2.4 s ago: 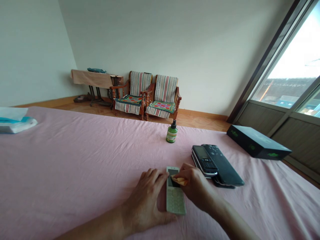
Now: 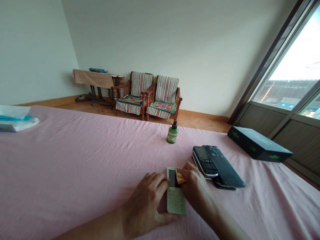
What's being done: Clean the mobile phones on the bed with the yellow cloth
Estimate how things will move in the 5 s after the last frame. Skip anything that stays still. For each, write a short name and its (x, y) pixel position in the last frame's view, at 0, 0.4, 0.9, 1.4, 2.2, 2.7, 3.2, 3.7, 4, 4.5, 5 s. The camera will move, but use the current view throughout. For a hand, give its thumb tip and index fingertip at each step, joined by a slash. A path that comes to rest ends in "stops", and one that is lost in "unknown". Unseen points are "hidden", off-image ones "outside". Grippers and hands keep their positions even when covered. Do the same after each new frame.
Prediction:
yellow cloth: (181, 178) (181, 184) (184, 182) (180, 176) (173, 177) (174, 182) (182, 210) (188, 211) (191, 214) (192, 215) (187, 216)
left hand: (177, 223)/(178, 190) (177, 219)/(177, 191) (177, 220)/(176, 190) (176, 220)/(177, 190) (175, 222)/(175, 187) (173, 216)/(172, 180) (176, 223)/(175, 181) (176, 223)/(175, 179) stops
right hand: (187, 182)/(178, 183) (187, 187)/(181, 191) (187, 185)/(184, 192) (185, 176)/(178, 181) (174, 175)/(168, 181) (176, 179)/(168, 186) (178, 200)/(173, 215) (181, 205)/(178, 221) (183, 207)/(179, 223) (186, 207)/(175, 221) (184, 210)/(180, 227)

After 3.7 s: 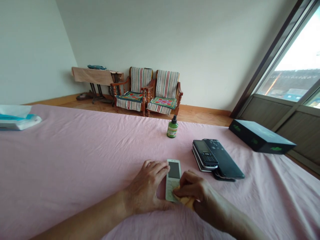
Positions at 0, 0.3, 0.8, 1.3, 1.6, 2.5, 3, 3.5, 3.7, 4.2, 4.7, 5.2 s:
yellow cloth: (186, 201) (189, 204) (190, 204) (186, 205) (184, 204) (182, 201) (178, 191) (179, 193) (182, 197) (180, 193) stops
right hand: (180, 195)/(176, 210) (182, 197)/(177, 212) (185, 198)/(174, 210) (183, 200)/(178, 216) (184, 200)/(175, 213) (183, 194)/(172, 203) (182, 188)/(170, 193) (181, 192)/(172, 198) (181, 191)/(171, 197) (180, 192)/(171, 199) (187, 187)/(172, 189) (186, 188)/(173, 193)

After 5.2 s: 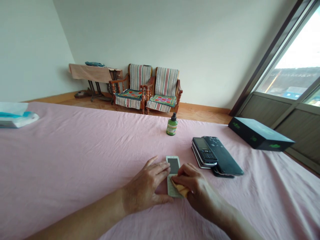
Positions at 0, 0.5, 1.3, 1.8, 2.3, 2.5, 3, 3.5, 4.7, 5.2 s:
yellow cloth: (182, 189) (184, 185) (180, 182) (180, 181) (181, 186) (183, 186) (189, 185) (187, 182) (184, 187) (176, 187)
right hand: (185, 185)/(172, 190) (190, 187)/(178, 186) (188, 186)/(175, 185) (180, 177)/(171, 183) (181, 181)/(173, 188) (185, 185)/(175, 191) (190, 184)/(181, 189) (189, 182)/(177, 183) (186, 187)/(176, 190) (178, 185)/(169, 189)

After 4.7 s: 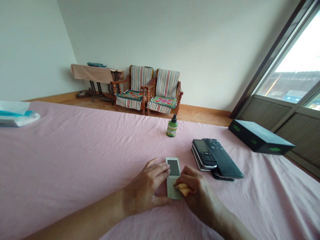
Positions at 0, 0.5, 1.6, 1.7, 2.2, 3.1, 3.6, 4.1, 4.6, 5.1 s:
yellow cloth: (183, 189) (176, 189) (181, 184) (181, 184) (183, 189) (186, 184) (185, 182) (186, 189) (185, 190) (190, 185)
right hand: (185, 189)/(175, 192) (178, 187)/(169, 190) (183, 183)/(171, 185) (181, 183)/(171, 185) (187, 189)/(175, 193) (187, 185)/(175, 186) (187, 185)/(177, 188) (188, 192)/(176, 195) (186, 190)/(175, 196) (191, 186)/(181, 188)

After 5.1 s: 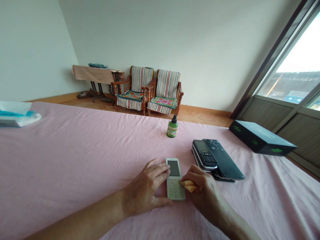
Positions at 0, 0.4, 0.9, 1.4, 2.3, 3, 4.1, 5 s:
yellow cloth: (190, 186) (188, 188) (188, 187) (189, 186) (185, 188) (185, 190) (177, 192) (185, 190)
left hand: (173, 207)/(175, 173) (172, 208)/(176, 174) (172, 207)/(176, 174) (173, 208)/(176, 174) (168, 203)/(173, 173) (168, 199)/(172, 170) stops
right hand: (191, 187)/(181, 189) (190, 190)/(179, 193) (191, 191)/(181, 196) (191, 188)/(183, 194) (190, 191)/(176, 192) (188, 191)/(176, 192) (180, 190)/(169, 194) (187, 190)/(176, 195)

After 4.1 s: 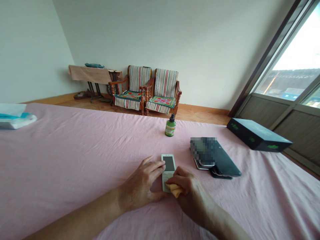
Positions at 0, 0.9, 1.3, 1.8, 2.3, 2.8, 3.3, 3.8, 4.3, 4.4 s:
yellow cloth: (175, 190) (183, 188) (183, 191) (177, 187) (186, 185) (186, 187) (178, 192) (175, 192) stops
right hand: (178, 189)/(167, 193) (185, 188)/(174, 193) (186, 191)/(178, 199) (177, 186)/(168, 190) (186, 188)/(178, 190) (187, 188)/(184, 195) (181, 191)/(174, 197) (178, 190)/(171, 197) (179, 193)/(171, 198) (179, 193)/(172, 198)

